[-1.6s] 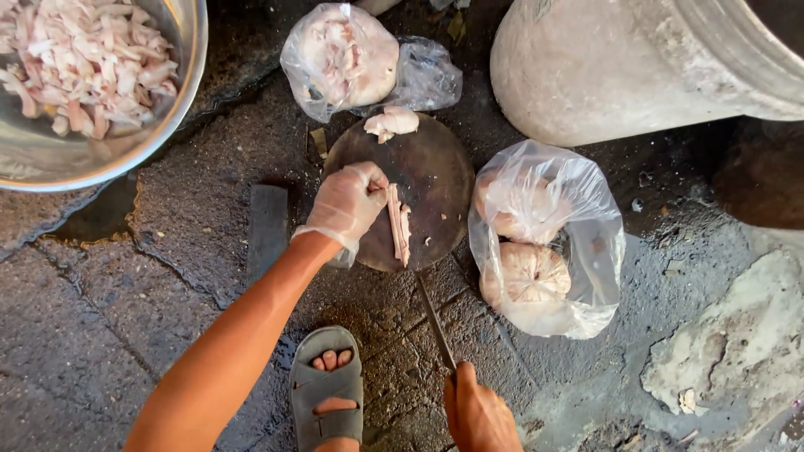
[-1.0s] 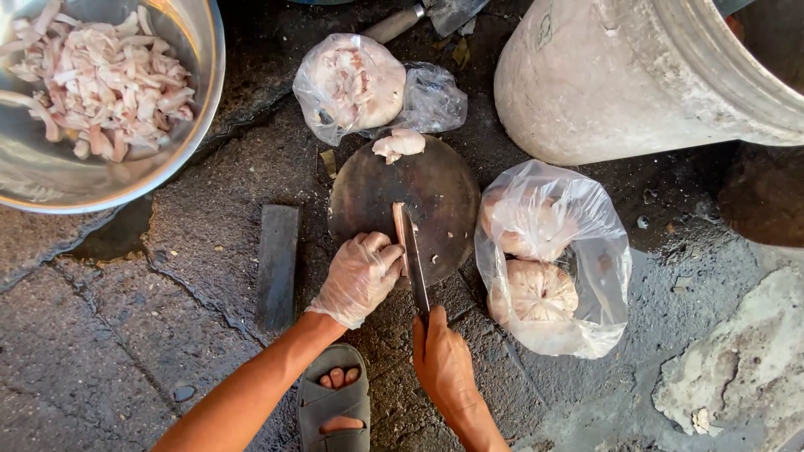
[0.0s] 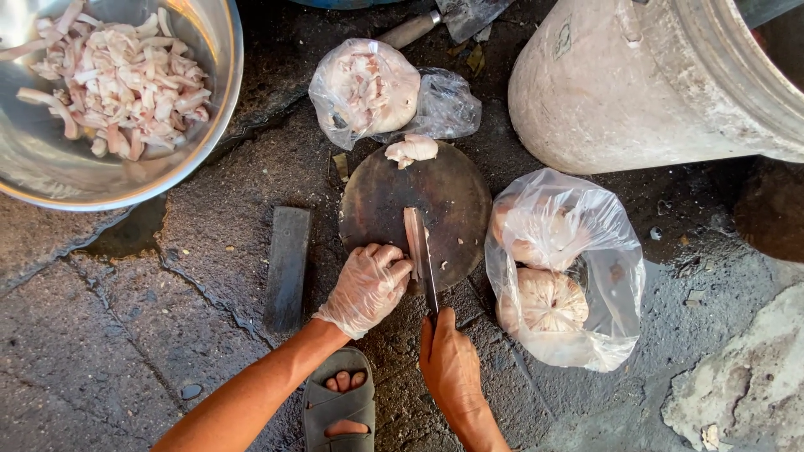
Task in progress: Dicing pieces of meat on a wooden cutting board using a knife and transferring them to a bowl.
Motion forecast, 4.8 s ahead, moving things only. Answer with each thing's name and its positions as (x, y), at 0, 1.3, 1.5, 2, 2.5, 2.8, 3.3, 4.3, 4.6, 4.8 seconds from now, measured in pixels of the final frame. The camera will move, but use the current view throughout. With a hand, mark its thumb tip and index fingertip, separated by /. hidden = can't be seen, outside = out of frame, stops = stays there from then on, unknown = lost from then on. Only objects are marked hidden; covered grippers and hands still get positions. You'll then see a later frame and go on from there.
kitchen knife with dark handle: (428, 274) (420, 267) (423, 251) (416, 222) (422, 281) (410, 226) (413, 239) (431, 286) (423, 280) (421, 273)
long pink strip of meat: (413, 240) (414, 246) (413, 241) (417, 234) (418, 266) (409, 224) (407, 229) (418, 231) (414, 240) (413, 236)
left hand: (404, 275)/(409, 267) (405, 222)/(409, 210) (408, 222)/(413, 221) (412, 241)/(413, 224) (414, 237)/(415, 224) (405, 258)/(409, 234) (403, 242)/(407, 231) (405, 233)/(402, 232) (408, 244)/(405, 234) (405, 246)/(408, 233)
right hand: (429, 323)/(431, 329) (420, 319)/(423, 327) (422, 299)/(422, 310) (414, 275)/(424, 274) (423, 330)/(425, 335) (418, 277)/(421, 283) (416, 293)/(422, 292) (436, 343)/(432, 346) (427, 335)/(424, 343) (426, 327)/(425, 335)

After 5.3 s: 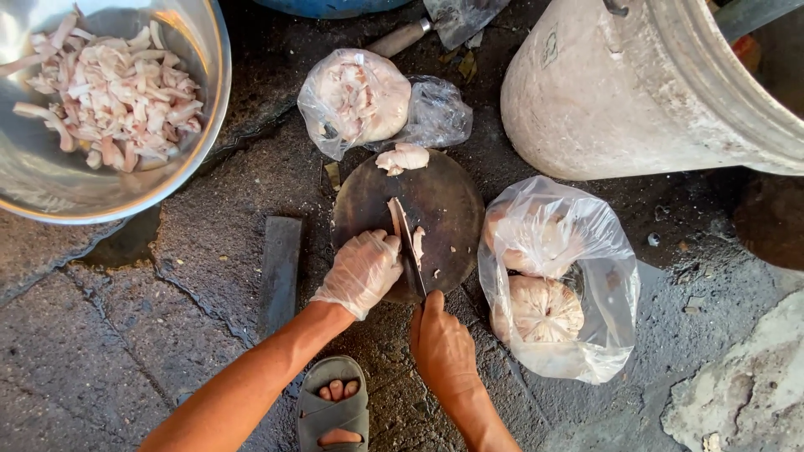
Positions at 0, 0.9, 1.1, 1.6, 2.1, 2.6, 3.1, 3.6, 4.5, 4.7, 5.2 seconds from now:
kitchen knife with dark handle: (410, 255) (420, 305) (419, 306) (421, 311) (397, 306) (430, 301) (444, 294) (453, 289) (434, 284) (429, 281) (433, 293)
long pink strip of meat: (398, 226) (388, 241) (381, 232) (408, 249) (213, 174) hidden hidden hidden hidden hidden hidden
pale fatty chunk of meat: (402, 158) (402, 158) (402, 158) (402, 158) (402, 158) (407, 158) (409, 171) (420, 229) (412, 237) (403, 242) (405, 247)
left hand: (398, 258)/(393, 247) (374, 225)/(371, 231) (369, 226)/(366, 234) (426, 277)/(412, 233) (232, 173)/(204, 155) (390, 196)/(406, 170) (393, 201)/(401, 188) (416, 228)/(422, 229) (407, 237)/(410, 227) (396, 245)/(394, 243) (400, 276)/(396, 244)
right hand: (421, 307)/(421, 311) (431, 359)/(434, 362) (428, 363)/(428, 370) (423, 355)/(419, 360) (400, 373)/(402, 378) (421, 359)/(420, 362) (433, 350)/(429, 357) (438, 343)/(433, 358) (432, 336)/(431, 344) (427, 333)/(430, 344) (427, 350)/(431, 359)

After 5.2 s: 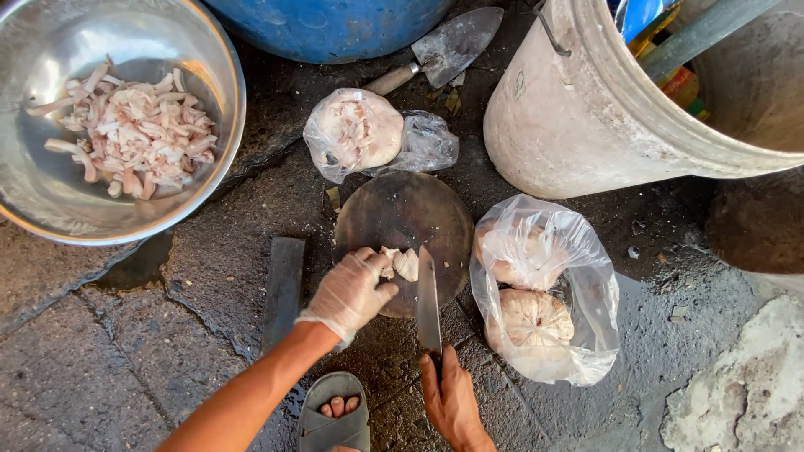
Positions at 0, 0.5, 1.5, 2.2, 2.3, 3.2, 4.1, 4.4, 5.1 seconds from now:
kitchen knife with dark handle: (428, 305) (408, 304) (431, 335) (452, 294) (448, 296) (447, 291) (443, 292) (441, 290) (429, 286)
left hand: (397, 288)/(392, 260) (375, 274)/(376, 269) (207, 170)/(180, 139) (411, 240)/(414, 242) (411, 247)/(411, 254) (394, 242)/(396, 223) (417, 271)/(410, 255) (408, 290)/(409, 255) (406, 265)/(409, 252)
right hand: (424, 360)/(428, 369) (427, 348)/(434, 356) (446, 384)/(455, 396) (450, 343)/(451, 357) (447, 350)/(447, 361) (446, 343)/(444, 356) (444, 349)/(442, 348) (448, 340)/(444, 349) (438, 337)/(435, 346)

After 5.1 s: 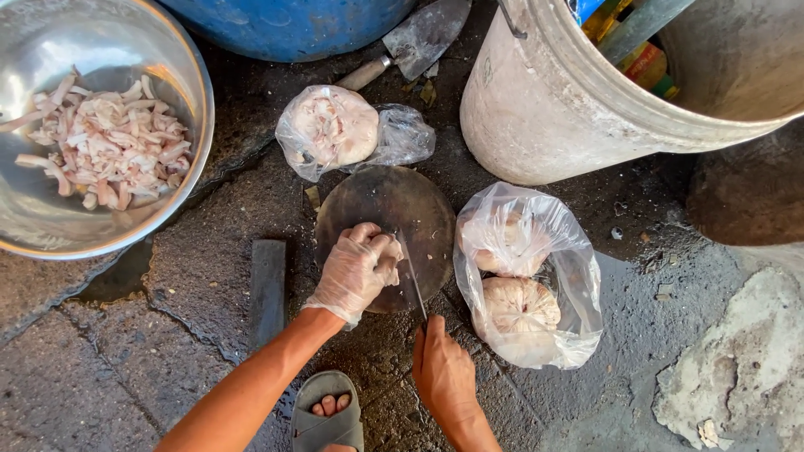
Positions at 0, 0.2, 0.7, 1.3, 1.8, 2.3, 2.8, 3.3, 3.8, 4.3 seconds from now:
kitchen knife with dark handle: (412, 279) (410, 280) (408, 281) (404, 268) (405, 278) (440, 281) (407, 265) (391, 230) (417, 281) (406, 279)
left hand: (387, 259)/(389, 245) (386, 258)/(389, 248) (392, 258)/(394, 245) (385, 257)/(392, 246) (387, 253)/(392, 240) (382, 257)/(394, 234) (395, 254)/(395, 235) (394, 252)/(395, 244) (397, 258)/(392, 229) (396, 256)/(394, 244)
right hand: (423, 329)/(421, 338) (422, 332)/(424, 339) (418, 336)/(424, 339) (412, 318)/(416, 319) (414, 327)/(417, 330) (445, 339)/(443, 334) (425, 320)/(429, 303) (408, 282)/(410, 275) (428, 332)/(429, 340) (418, 331)/(426, 334)

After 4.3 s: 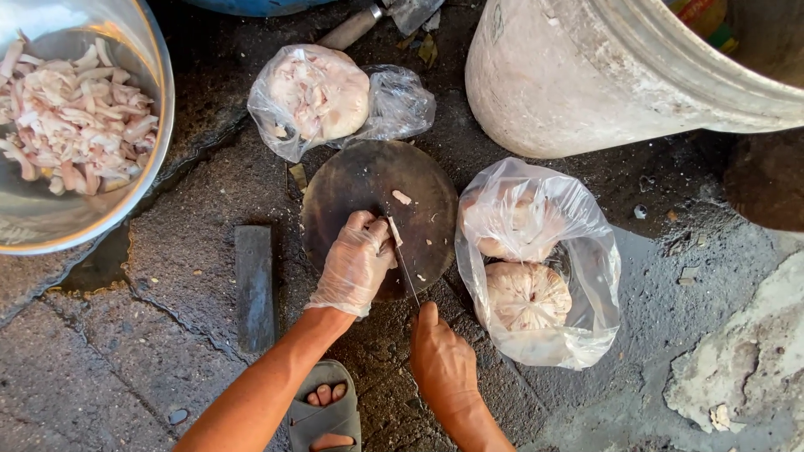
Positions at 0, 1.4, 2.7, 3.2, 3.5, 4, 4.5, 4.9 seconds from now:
kitchen knife with dark handle: (403, 266) (420, 292) (402, 264) (400, 264) (394, 283) (399, 273) stops
left hand: (392, 243)/(389, 229) (383, 243)/(385, 213) (397, 267)/(380, 227) (379, 249)/(382, 230) (381, 244)/(382, 230) (378, 247)/(379, 231) (378, 242)/(383, 236) (390, 260)/(377, 223)
right hand: (415, 322)/(424, 325) (435, 350)/(432, 360) (419, 317)/(422, 326) (412, 322)/(411, 327) (398, 341)/(397, 344) (411, 322)/(414, 323) (412, 329)/(417, 334) (415, 326)/(422, 333)

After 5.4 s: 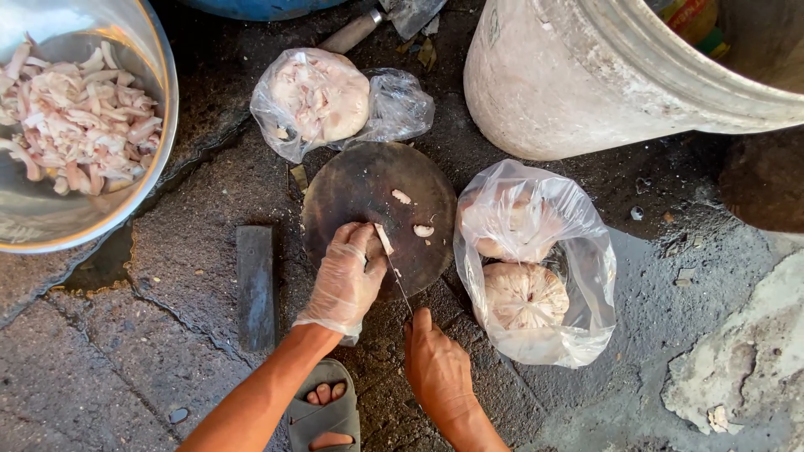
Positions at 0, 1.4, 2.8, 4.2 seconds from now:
kitchen knife with dark handle: (397, 279) (386, 259) (383, 252) (409, 281)
pale fatty chunk of meat: (378, 245) (378, 248) (372, 247) (366, 257)
left hand: (383, 257)/(377, 228) (364, 248)/(373, 237) (362, 248)/(372, 238) (362, 232)/(371, 236)
right hand: (409, 328)/(416, 331) (404, 318)/(407, 313) (393, 310)/(401, 315) (414, 340)/(412, 342)

